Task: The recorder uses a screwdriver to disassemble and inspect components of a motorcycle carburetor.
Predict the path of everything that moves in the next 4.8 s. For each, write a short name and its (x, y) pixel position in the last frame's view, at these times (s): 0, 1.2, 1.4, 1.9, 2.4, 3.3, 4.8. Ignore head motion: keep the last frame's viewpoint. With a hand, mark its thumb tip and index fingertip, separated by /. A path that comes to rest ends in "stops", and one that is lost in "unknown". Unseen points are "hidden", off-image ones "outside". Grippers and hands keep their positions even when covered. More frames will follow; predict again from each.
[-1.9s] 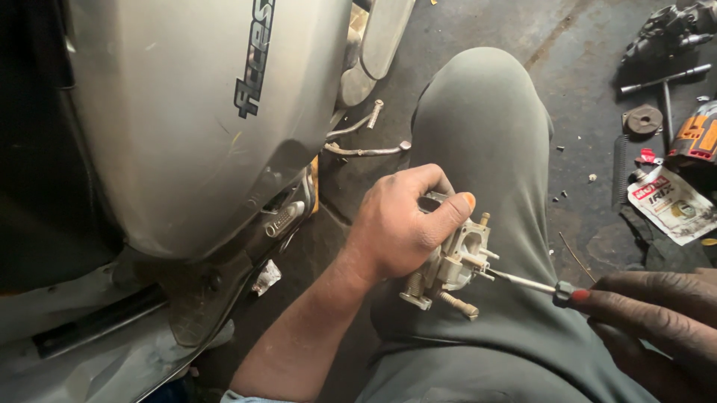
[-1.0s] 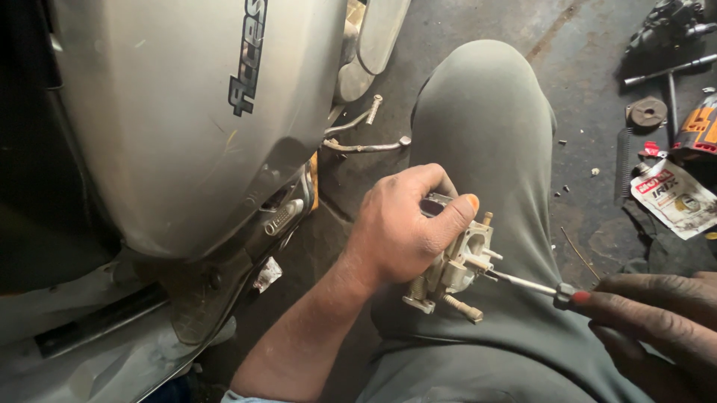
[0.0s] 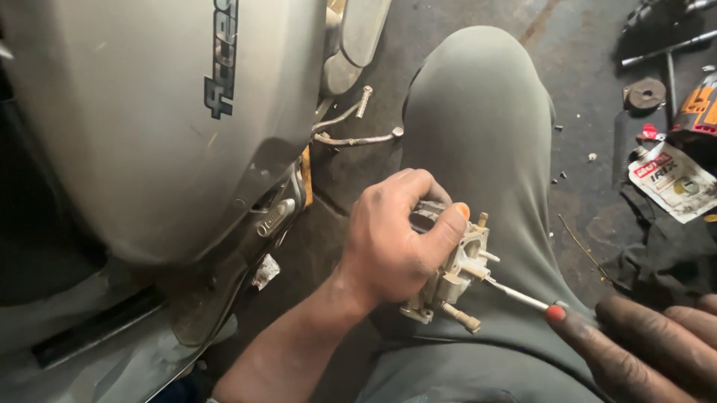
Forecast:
metal carburetor body: (450, 266) (456, 262) (457, 261) (459, 262) (454, 260) (465, 261) (410, 264)
black-handled flat screwdriver: (558, 312) (558, 312) (557, 310) (556, 310) (549, 309) (558, 318) (509, 295)
left hand: (462, 208)/(442, 214) (462, 209)/(443, 211) (461, 208)/(443, 210) (460, 211)/(441, 214) (457, 208)/(439, 208) (464, 211)/(448, 207) (387, 214)/(398, 207)
right hand: (588, 341)/(558, 316) (583, 339)/(558, 286) (581, 340)/(556, 286) (572, 339)/(553, 287) (564, 335)/(552, 292) (569, 340)/(558, 300) (555, 326)/(508, 279)

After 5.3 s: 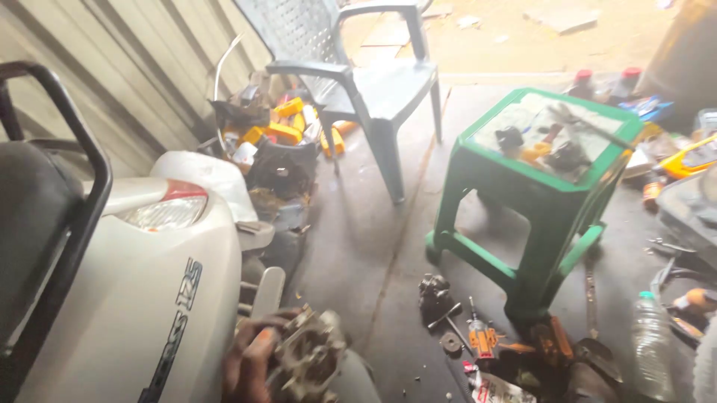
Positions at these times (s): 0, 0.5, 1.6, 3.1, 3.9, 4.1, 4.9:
metal carburetor body: (308, 356) (347, 285) (358, 291) (359, 308) (356, 306) stops
black-handled flat screwdriver: hidden hidden hidden (615, 217) (620, 222) (625, 226) (637, 235)
left hand: (271, 341)/(286, 328) (317, 265)/(333, 261) (335, 266)/(346, 267) (335, 280)/(348, 279) (331, 280)/(344, 280) stops

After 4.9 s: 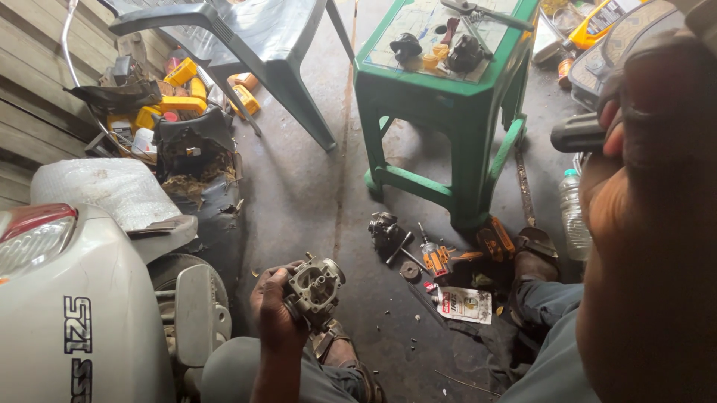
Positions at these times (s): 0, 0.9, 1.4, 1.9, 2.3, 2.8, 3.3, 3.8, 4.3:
metal carburetor body: (313, 290) (309, 290) (309, 291) (320, 300) (327, 291) (331, 295) (331, 292) (319, 293) (317, 294)
black-handled flat screwdriver: (585, 134) (578, 133) (576, 133) (586, 147) hidden hidden hidden outside (679, 115)
small brass jet tube: hidden (694, 21) (695, 25) hidden hidden hidden hidden (670, 102) (596, 75)
left hand: (279, 273)/(295, 267) (274, 273)/(292, 266) (274, 275)/(291, 267) (281, 277)/(298, 271) (292, 272)/(307, 268) (295, 273)/(311, 270) (296, 273)/(311, 270) (287, 273)/(303, 269) (285, 276)/(302, 269)
right hand: (649, 135)/(659, 132) (703, 136)/outside (695, 138)/(712, 131) (664, 109)/(684, 99) (647, 15)/outside (600, 31)/(624, 12) (553, 61)/(574, 43) (544, 58)/(592, 22) (568, 71)/(619, 45)

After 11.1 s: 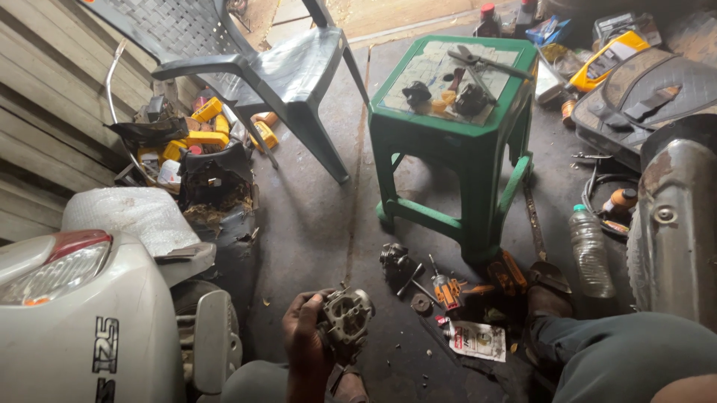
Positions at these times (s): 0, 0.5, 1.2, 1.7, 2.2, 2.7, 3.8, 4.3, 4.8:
metal carburetor body: (345, 321) (357, 327) (375, 311) (366, 311) (373, 322) (377, 325) (367, 329) stops
left hand: (313, 299)/(328, 295) (327, 297)/(340, 298) (349, 287)/(355, 288) (346, 290)/(350, 287) (352, 295)/(360, 291) (349, 303)/(355, 300) (350, 309)/(349, 305) stops

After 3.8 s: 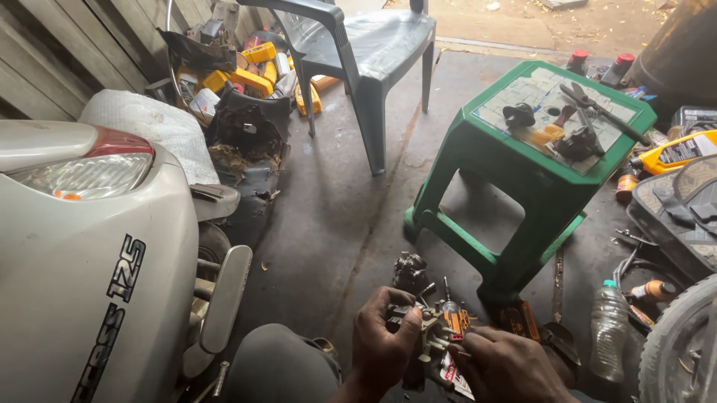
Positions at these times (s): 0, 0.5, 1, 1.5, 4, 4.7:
metal carburetor body: (428, 336) (429, 337) (431, 336) (429, 335) outside outside
black-handled flat screwdriver: hidden (469, 356) (465, 346) (464, 348) hidden outside
left hand: (415, 309)/(411, 304) (416, 313)/(411, 304) (418, 313)/(412, 303) (415, 312)/(410, 302) outside outside
right hand: (456, 357)/(458, 346) (459, 358)/(463, 347) (456, 349)/(465, 355) (453, 347)/(458, 357) outside outside

